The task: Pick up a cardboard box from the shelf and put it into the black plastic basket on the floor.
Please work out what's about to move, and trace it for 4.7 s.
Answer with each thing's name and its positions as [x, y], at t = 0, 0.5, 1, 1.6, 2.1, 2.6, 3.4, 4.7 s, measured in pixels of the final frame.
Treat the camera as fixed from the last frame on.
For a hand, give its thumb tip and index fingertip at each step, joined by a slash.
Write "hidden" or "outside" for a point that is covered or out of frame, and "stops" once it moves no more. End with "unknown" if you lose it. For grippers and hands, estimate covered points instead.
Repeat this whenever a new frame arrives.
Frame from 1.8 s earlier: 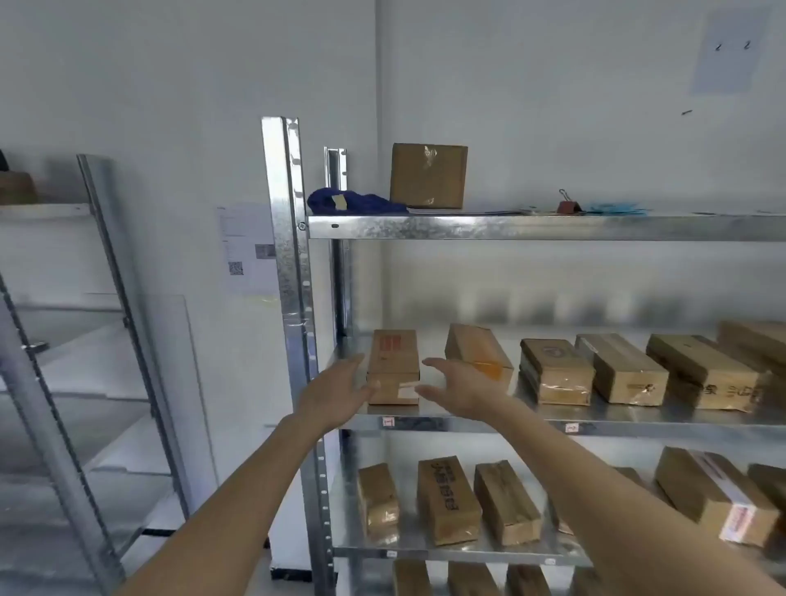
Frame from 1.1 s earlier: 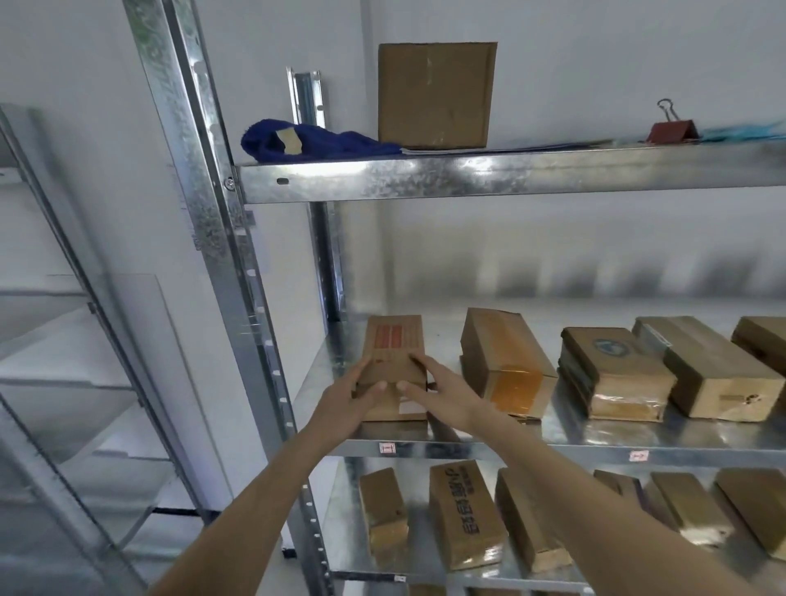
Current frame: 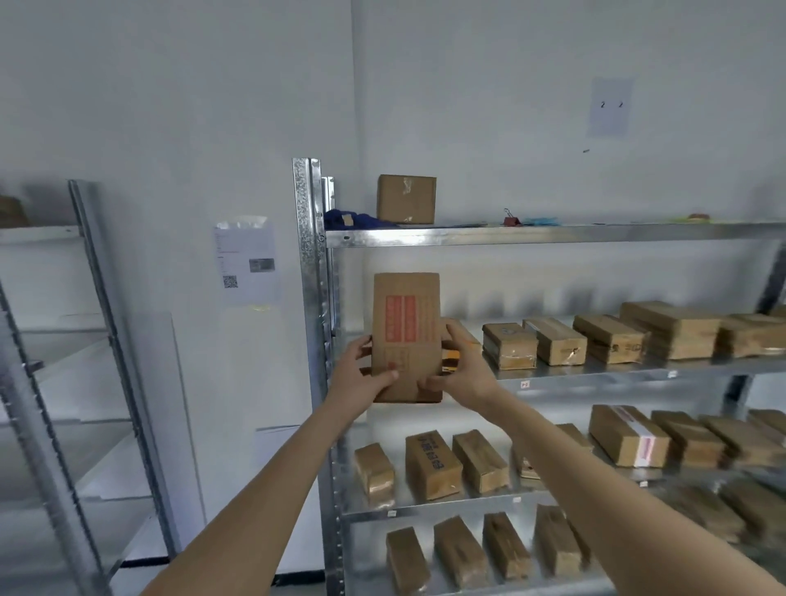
cardboard box with red print: [407, 335] [456, 345] [487, 381] [425, 477] [278, 508] [257, 531] outside outside
left hand: [397, 376]/[372, 335] [439, 346]/[426, 342] [464, 372]/[428, 368] [389, 475]/[378, 467] [253, 529]/[268, 511] [234, 559]/[241, 539] outside outside
right hand: [421, 387]/[431, 337] [460, 339]/[468, 334] [491, 372]/[498, 356] [420, 484]/[433, 458] [265, 563]/[318, 469] [240, 594]/[286, 513] outside outside

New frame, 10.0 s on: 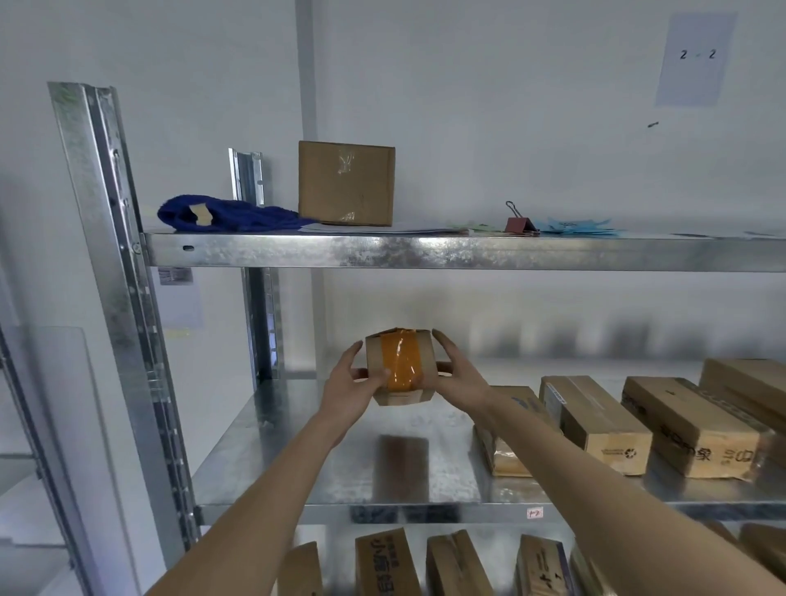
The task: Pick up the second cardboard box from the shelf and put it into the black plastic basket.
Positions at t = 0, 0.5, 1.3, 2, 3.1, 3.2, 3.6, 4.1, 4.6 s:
cardboard box with orange tape: [402, 365] [405, 388] [403, 414] stops
cardboard box with round blue logo: [516, 424] [516, 424] [516, 424] [516, 424] [532, 416] [538, 416] [582, 487] outside hidden
left hand: [392, 365]/[363, 340] [397, 378]/[386, 368] [394, 410]/[380, 391] [502, 385]/[485, 365] [550, 438]/[494, 386] [561, 453]/[503, 389] [607, 517]/[543, 463] outside unknown
right hand: [409, 380]/[430, 332] [415, 382]/[424, 374] [414, 412]/[418, 391] [529, 387]/[531, 367] [563, 438]/[561, 387] [573, 439]/[579, 383] [628, 532]/[620, 459] outside unknown

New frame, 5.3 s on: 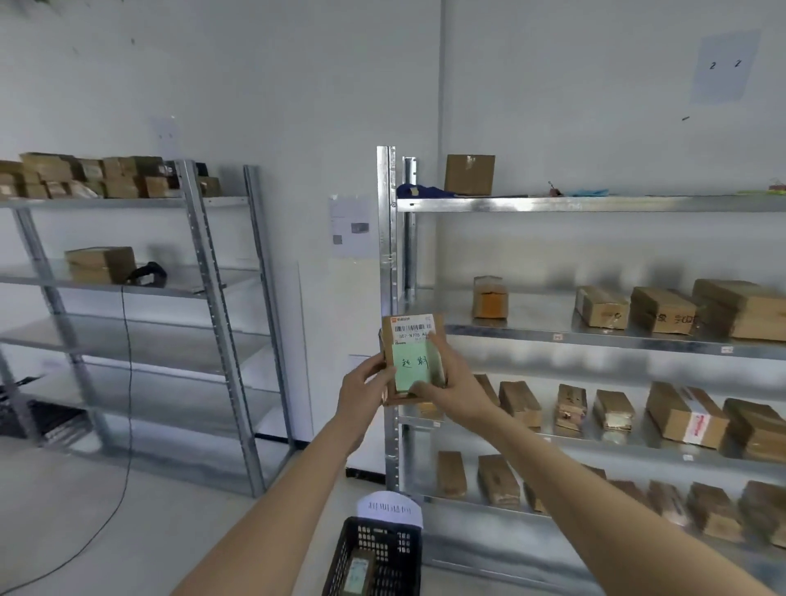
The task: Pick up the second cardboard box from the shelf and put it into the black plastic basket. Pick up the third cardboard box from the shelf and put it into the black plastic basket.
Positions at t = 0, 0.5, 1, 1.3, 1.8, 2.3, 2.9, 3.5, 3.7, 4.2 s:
cardboard box with round blue logo: [413, 358] [317, 380] [360, 398] [375, 445] [377, 539] [385, 563] [383, 566] [384, 554] stops
left hand: [394, 372]/[399, 353] [294, 379]/[303, 384] [332, 404]/[330, 396] [342, 447]/[340, 439] [349, 533]/[348, 527] [363, 558]/[364, 549] [365, 556]/[366, 546] [368, 497]/[369, 489] [374, 453]/[376, 442] [395, 356]/[399, 339]
right hand: [411, 387]/[422, 335] [290, 413]/[333, 356] [341, 419]/[370, 383] [359, 460]/[385, 432] [359, 552]/[386, 530] [368, 577]/[391, 555] [367, 581]/[390, 554] [384, 517]/[398, 502] [394, 467]/[406, 452] [421, 363]/[437, 342]

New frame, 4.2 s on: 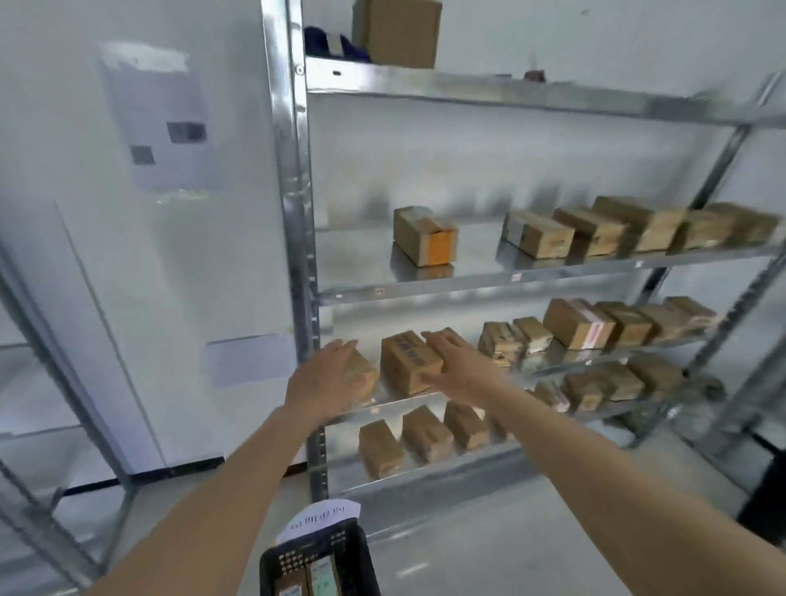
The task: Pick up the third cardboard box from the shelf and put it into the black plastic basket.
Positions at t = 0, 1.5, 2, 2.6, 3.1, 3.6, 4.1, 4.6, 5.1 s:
long cardboard box with clear tape: [537, 234] [537, 234] [537, 234] [533, 237] [541, 206] [551, 196] [561, 188] [552, 202] [529, 228]
left hand: [371, 372]/[361, 338] [615, 225]/[595, 205] [566, 219]/[546, 205] [552, 227]/[531, 221] [557, 220]/[530, 194] [565, 197]/[549, 188] [574, 172]/[552, 176] [564, 206]/[551, 187] [542, 226]/[522, 214]
right hand: [414, 371]/[422, 328] [668, 226]/[662, 203] [586, 221]/[580, 208] [557, 224]/[549, 221] [566, 217]/[569, 190] [574, 191]/[574, 182] [598, 164]/[584, 177] [574, 210]/[574, 187] [550, 229]/[542, 220]

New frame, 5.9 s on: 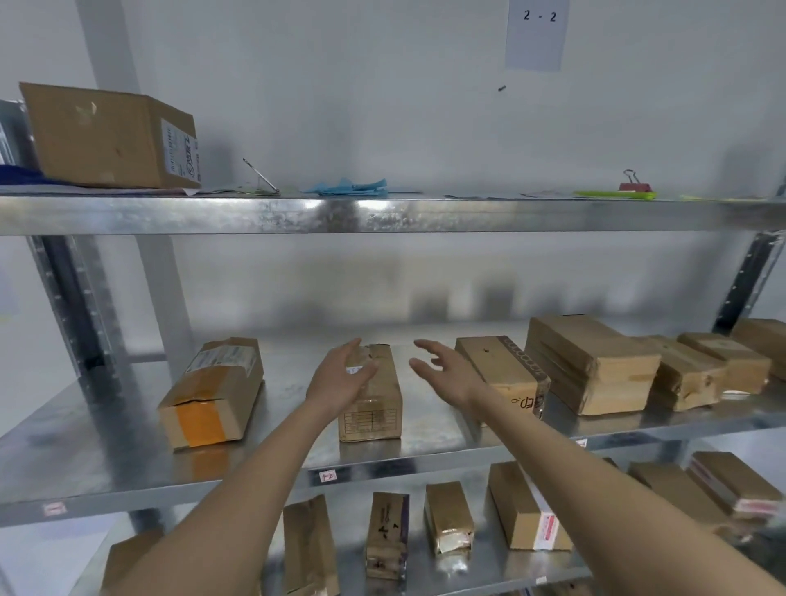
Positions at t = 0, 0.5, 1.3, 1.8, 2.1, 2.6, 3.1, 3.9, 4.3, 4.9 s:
cardboard box with black characters: [504, 374] [513, 378] [513, 376] [511, 366] [498, 404] [506, 483] outside hidden hidden hidden
left hand: [378, 358]/[360, 336] [503, 358]/[477, 334] [515, 387]/[483, 355] [520, 412]/[487, 365] [499, 399]/[446, 379] [481, 462]/[436, 437] outside/[506, 510] unknown
right hand: [412, 358]/[416, 340] [524, 363]/[524, 343] [529, 376]/[524, 358] [530, 405]/[529, 356] [518, 400]/[523, 367] [550, 460]/[557, 427] outside/[662, 504] unknown

